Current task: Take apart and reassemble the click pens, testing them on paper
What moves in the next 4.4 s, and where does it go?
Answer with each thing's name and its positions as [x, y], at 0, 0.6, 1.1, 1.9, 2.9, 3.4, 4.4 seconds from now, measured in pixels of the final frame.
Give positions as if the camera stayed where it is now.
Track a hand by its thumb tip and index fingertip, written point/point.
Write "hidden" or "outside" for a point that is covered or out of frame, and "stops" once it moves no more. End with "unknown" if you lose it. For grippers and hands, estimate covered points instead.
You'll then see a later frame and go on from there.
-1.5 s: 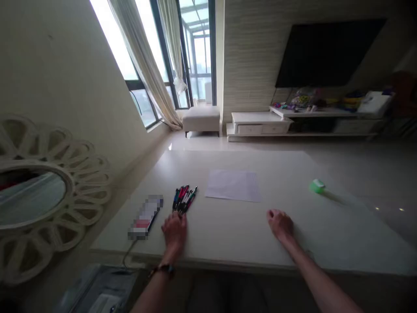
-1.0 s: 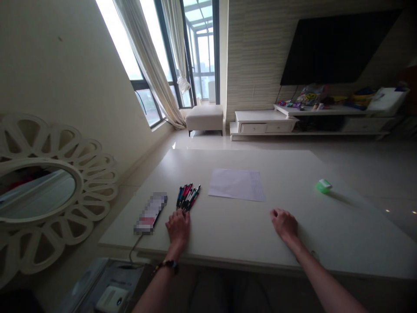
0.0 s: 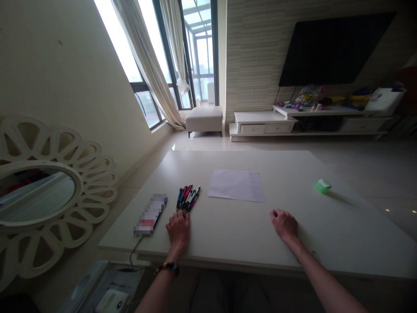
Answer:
pink click pen barrel: hidden hidden [230, 205] [240, 215] [228, 215] stops
left hand: [188, 214]/[184, 217] [186, 215]/[186, 217] [225, 221]/[227, 228] [212, 211]/[212, 198] [223, 220]/[228, 217] stops
right hand: [274, 212]/[275, 218] [275, 212]/[275, 218] [229, 217]/[224, 218] [242, 219]/[238, 216] [238, 208]/[240, 221] [236, 211]/[235, 217] [234, 213]/[235, 213]

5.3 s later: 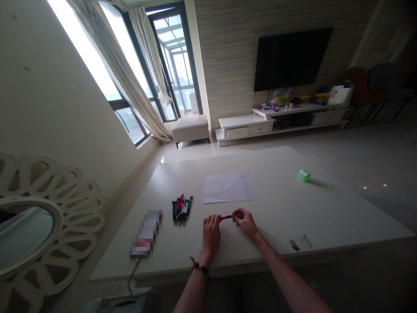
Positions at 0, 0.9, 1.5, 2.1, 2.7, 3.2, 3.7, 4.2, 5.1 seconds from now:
black pen grip section: hidden hidden hidden hidden [230, 216] [231, 215] [244, 210] [249, 213] [251, 218]
right hand: [231, 215]/[234, 215] [232, 214]/[234, 215] [232, 212]/[234, 215] [232, 215]/[235, 215] [236, 212]/[236, 210] [237, 211]/[236, 209] [252, 209]/[252, 208] [249, 214]/[251, 214] [241, 205]/[240, 209]

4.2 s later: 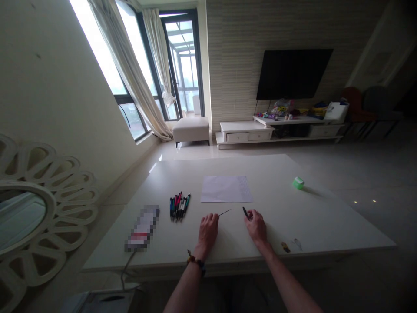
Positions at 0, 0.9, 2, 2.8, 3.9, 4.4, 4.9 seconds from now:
pink click pen barrel: [217, 217] [217, 217] [231, 224] [219, 232] [228, 224] [253, 216] [235, 220]
thin ink refill: [225, 212] [225, 212] [239, 217] [254, 212] stops
left hand: [217, 220]/[218, 221] [216, 220]/[218, 221] [231, 226]/[233, 228] [219, 220]/[220, 223] [230, 225]/[229, 223] [216, 228]/[216, 227] [215, 228]/[216, 228]
right hand: [245, 214]/[247, 215] [238, 205]/[237, 209] [239, 222]/[235, 223] [255, 214]/[254, 213] [231, 234]/[227, 235] [250, 220]/[251, 224] [244, 221]/[245, 226]

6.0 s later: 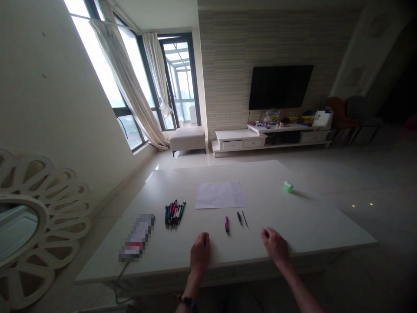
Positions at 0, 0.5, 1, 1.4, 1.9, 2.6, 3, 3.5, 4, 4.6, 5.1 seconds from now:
pink click pen barrel: [227, 224] [227, 224] [227, 224] [227, 224] [227, 223] [216, 223] [216, 224] [217, 226] stops
thin ink refill: [245, 218] [245, 218] [245, 218] [245, 218] [245, 217] [245, 209] [229, 212] [221, 220] [218, 222] stops
left hand: [207, 236]/[209, 240] [207, 237]/[209, 239] [207, 236]/[210, 240] [212, 234]/[213, 240] [225, 227]/[223, 226] [214, 231]/[217, 226] [216, 231]/[218, 225] [218, 232]/[220, 228] [215, 231]/[216, 229] [215, 231]/[217, 230] [217, 232]/[219, 233]
right hand: [264, 231]/[265, 236] [264, 231]/[265, 237] [264, 231]/[265, 237] [263, 230]/[264, 237] [245, 222]/[247, 222] [241, 211]/[241, 215] [224, 216]/[223, 218] [221, 218]/[222, 224] [231, 220]/[229, 219] [242, 218]/[239, 215] [240, 215]/[239, 217]

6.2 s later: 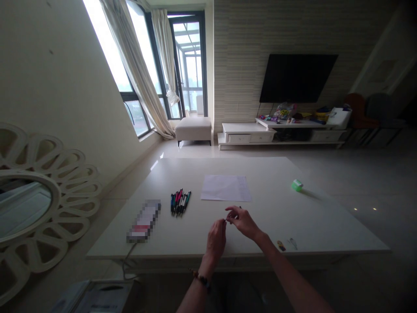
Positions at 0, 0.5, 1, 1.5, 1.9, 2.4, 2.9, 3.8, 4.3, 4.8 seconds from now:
black pen grip section: hidden [239, 208] [236, 212] [234, 215] [229, 221] [229, 221] [228, 220] hidden hidden hidden
right hand: [229, 219]/[225, 210] [241, 212]/[242, 215] [241, 211]/[240, 210] [238, 212]/[238, 212] [230, 219]/[230, 219] [231, 216]/[231, 218] [230, 216]/[230, 218] [230, 217]/[227, 215] [229, 217]/[226, 216] [230, 212]/[228, 212]

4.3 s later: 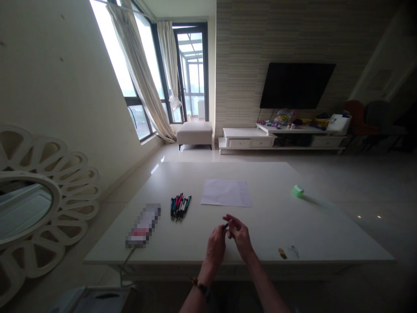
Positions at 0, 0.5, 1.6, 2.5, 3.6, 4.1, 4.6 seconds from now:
pink click pen barrel: [225, 229] [224, 227] [221, 225] [269, 211] [246, 194] [248, 190] [248, 191]
left hand: [224, 231]/[227, 230] [223, 231]/[225, 227] [220, 228]/[219, 221] [222, 223]/[220, 212] [220, 227]/[222, 215] stops
right hand: [229, 222]/[226, 221] [230, 217]/[228, 217] [228, 233]/[222, 222] [273, 206]/[263, 214] [237, 189]/[235, 192] [240, 191]/[238, 194] [241, 191]/[239, 194]

